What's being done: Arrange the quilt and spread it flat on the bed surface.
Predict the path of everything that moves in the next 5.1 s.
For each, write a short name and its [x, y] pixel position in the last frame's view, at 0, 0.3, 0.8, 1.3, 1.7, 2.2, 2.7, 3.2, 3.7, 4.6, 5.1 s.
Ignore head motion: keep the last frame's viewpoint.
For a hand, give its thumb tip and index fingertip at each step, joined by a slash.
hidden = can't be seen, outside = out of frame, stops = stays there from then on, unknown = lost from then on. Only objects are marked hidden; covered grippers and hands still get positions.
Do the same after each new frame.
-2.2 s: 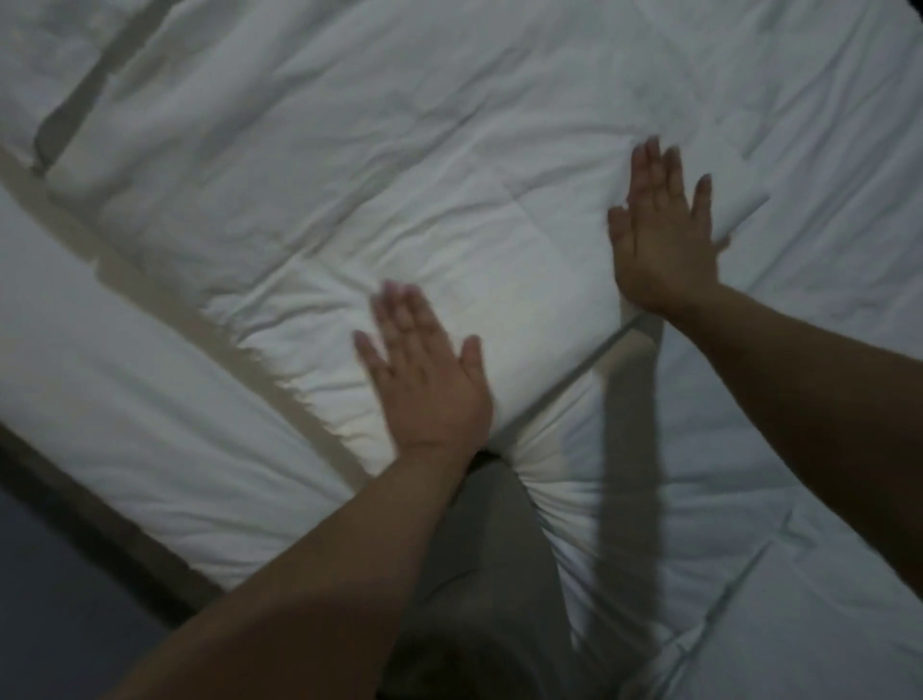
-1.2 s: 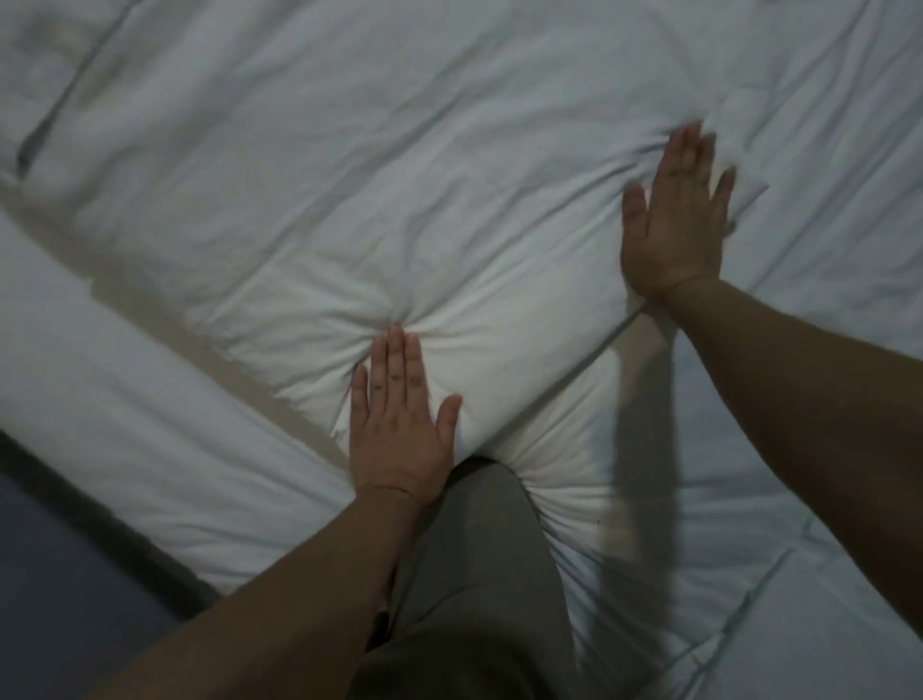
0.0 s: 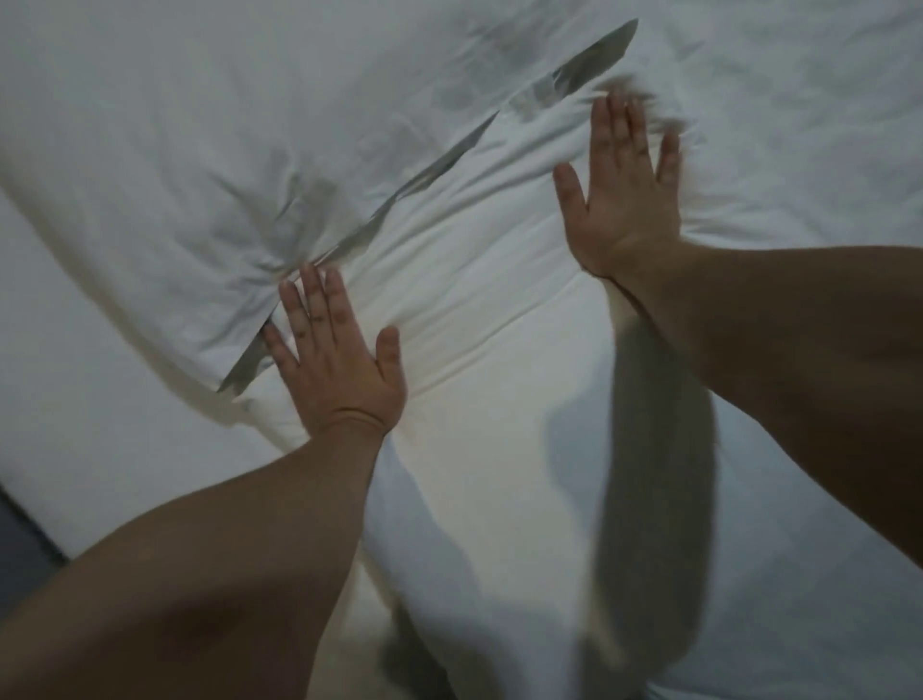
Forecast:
folded white quilt: [447, 274] [447, 274] [447, 274] [447, 274] [502, 312] [478, 245] [443, 116] outside outside outside [282, 1]
left hand: [379, 322]/[319, 278] [389, 312]/[328, 271] [387, 313]/[332, 267] [706, 672]/[655, 578] [618, 600]/[598, 534] outside/[687, 587] unknown
right hand: [568, 164]/[611, 105] [565, 162]/[605, 104] [566, 165]/[610, 114] [761, 559]/[751, 475] [736, 502]/[730, 467] outside/[851, 456] unknown

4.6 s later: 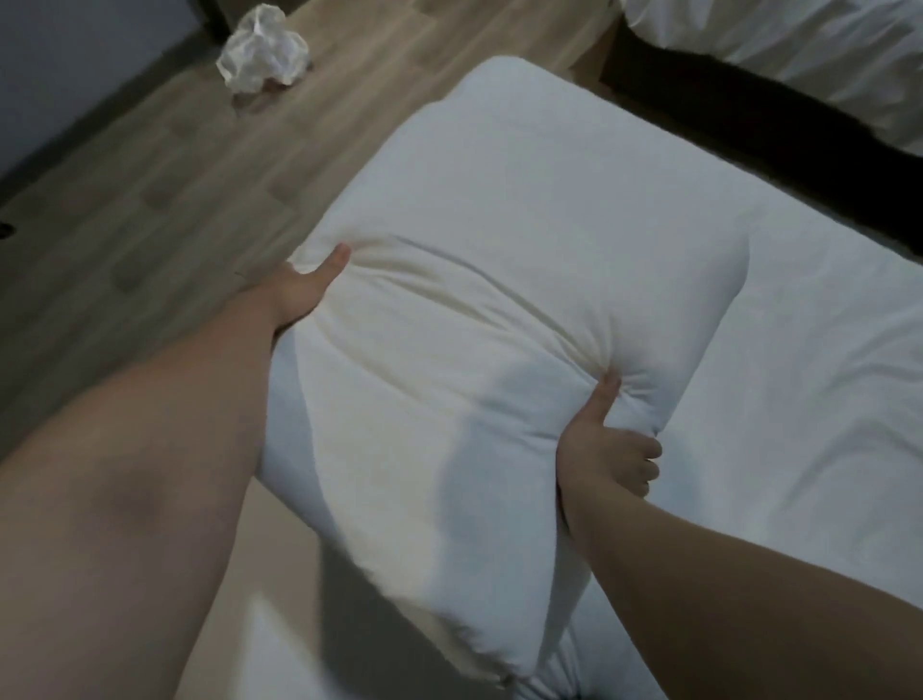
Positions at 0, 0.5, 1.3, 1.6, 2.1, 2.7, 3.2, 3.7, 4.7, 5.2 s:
folded white quilt: [490, 346] [510, 361] outside outside outside stops
left hand: [350, 242]/[288, 254] [414, 287]/[334, 319] outside outside outside outside outside outside outside outside
right hand: [622, 380]/[637, 450] [676, 406]/[682, 442] outside outside outside outside outside outside outside outside

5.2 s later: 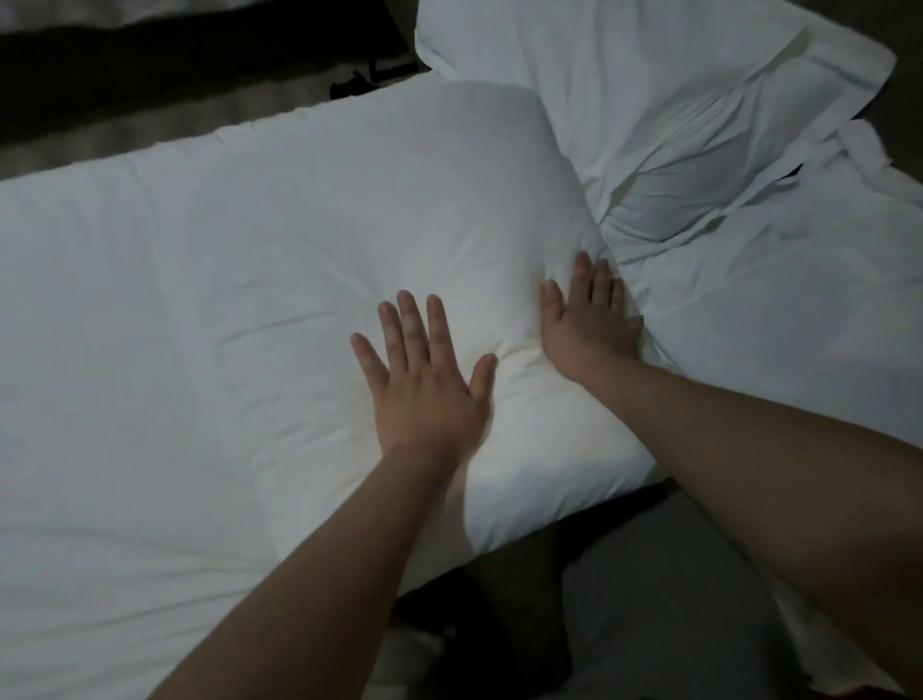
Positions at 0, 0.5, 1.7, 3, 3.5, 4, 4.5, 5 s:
white pillow: [808, 303] [808, 303] [825, 430] [718, 154] [59, 154] outside outside outside
left hand: [484, 355]/[423, 304] [497, 372]/[434, 323] [864, 391]/[873, 319] outside unknown
right hand: [552, 284]/[585, 258] [570, 341]/[597, 297] [899, 349]/outside outside unknown

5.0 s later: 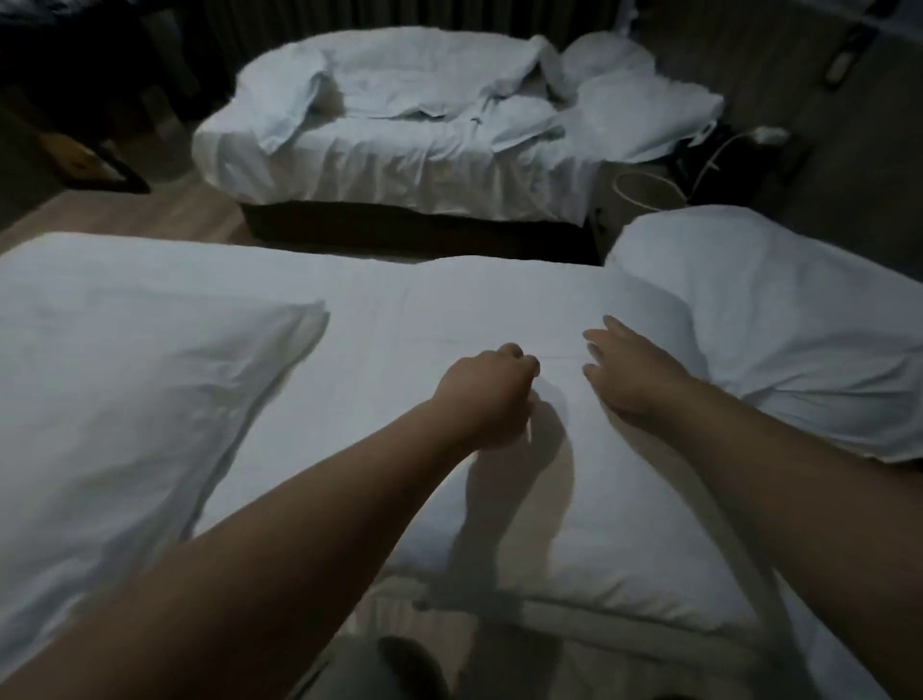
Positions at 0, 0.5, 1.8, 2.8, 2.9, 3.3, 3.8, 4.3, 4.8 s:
white pillow with gold lettering: [786, 318] [786, 318] [809, 268] [642, 259] [648, 254] [521, 193] [134, 258] [116, 403] [160, 415]
left hand: [533, 390]/[535, 362] [804, 429]/[805, 399] outside/[911, 157] [710, 49]/[716, 49] [733, 6]/[735, 11] outside outside [88, 383]/[78, 342] [435, 325]/[399, 343]
right hand: [585, 357]/[587, 325] outside outside [807, 188]/[770, 251] [810, 204]/[762, 253] [613, 208]/[580, 237] [272, 252]/[265, 279] [227, 336]/[242, 347] [604, 349]/[636, 362]

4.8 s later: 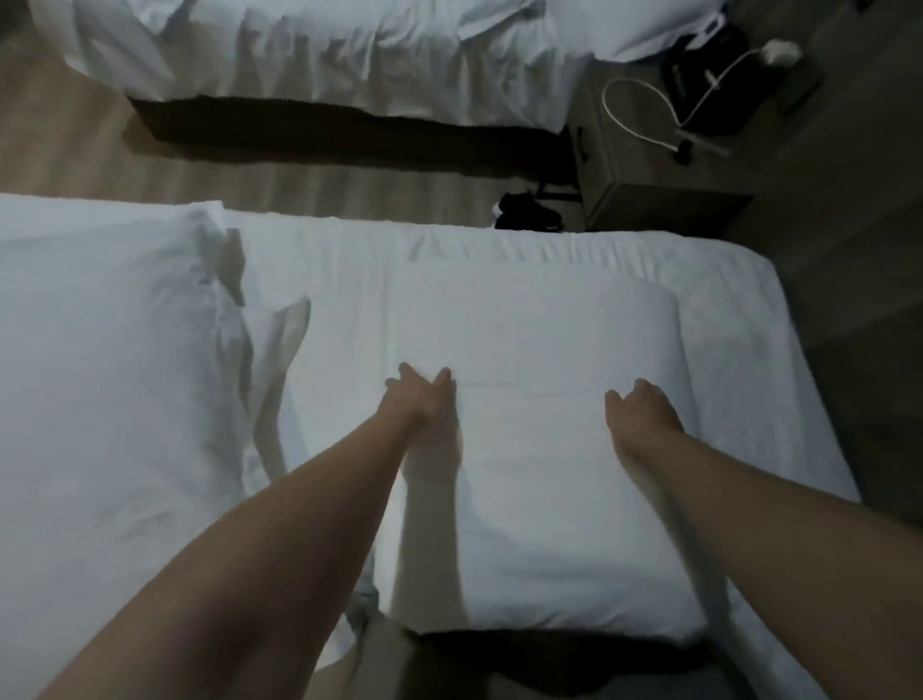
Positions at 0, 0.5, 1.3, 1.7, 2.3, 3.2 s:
folded white quilt: [541, 440] [561, 436] [862, 473] [891, 502] outside outside
white pillow with gold lettering: [115, 404] [115, 404] [115, 404] [115, 404] [115, 404] [130, 440]
left hand: [446, 367]/[403, 372] [457, 374]/[395, 398] [672, 355]/[620, 381] [695, 425]/[650, 436] [637, 443]/[625, 423] outside
right hand: [613, 390]/[638, 391] [653, 385]/[689, 418] outside [902, 445]/outside [689, 457]/[711, 422] [161, 485]/[229, 443]

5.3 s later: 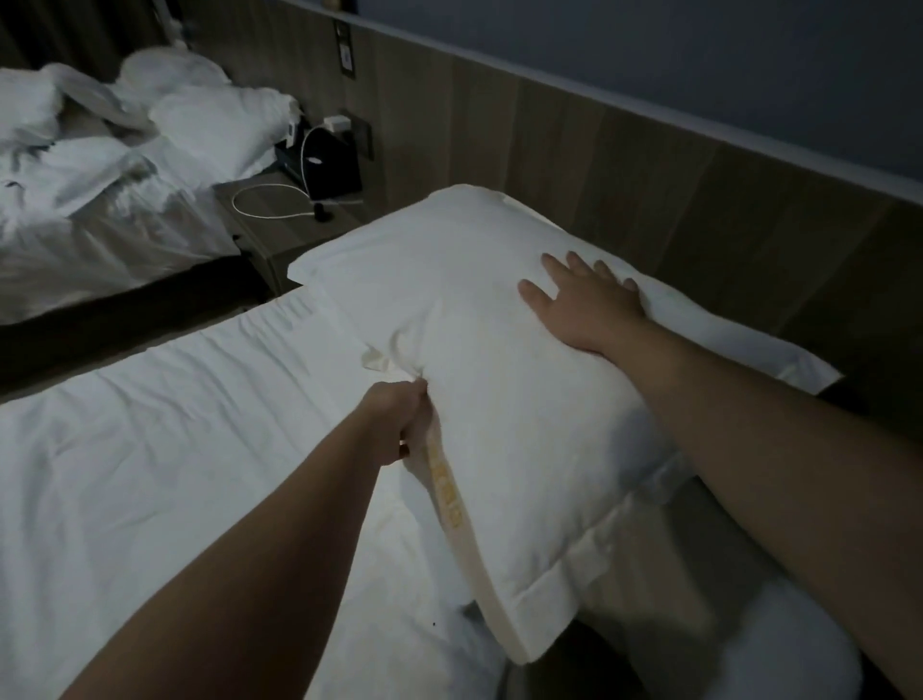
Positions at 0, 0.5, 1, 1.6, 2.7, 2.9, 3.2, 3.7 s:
white pillow with gold lettering: [526, 375] [506, 375] [532, 384] [540, 396] [540, 396] hidden hidden hidden
left hand: [429, 390]/[431, 408] [436, 381]/[429, 403] [447, 411]/[455, 428] [483, 274]/[464, 251] [17, 593]/outside outside unknown

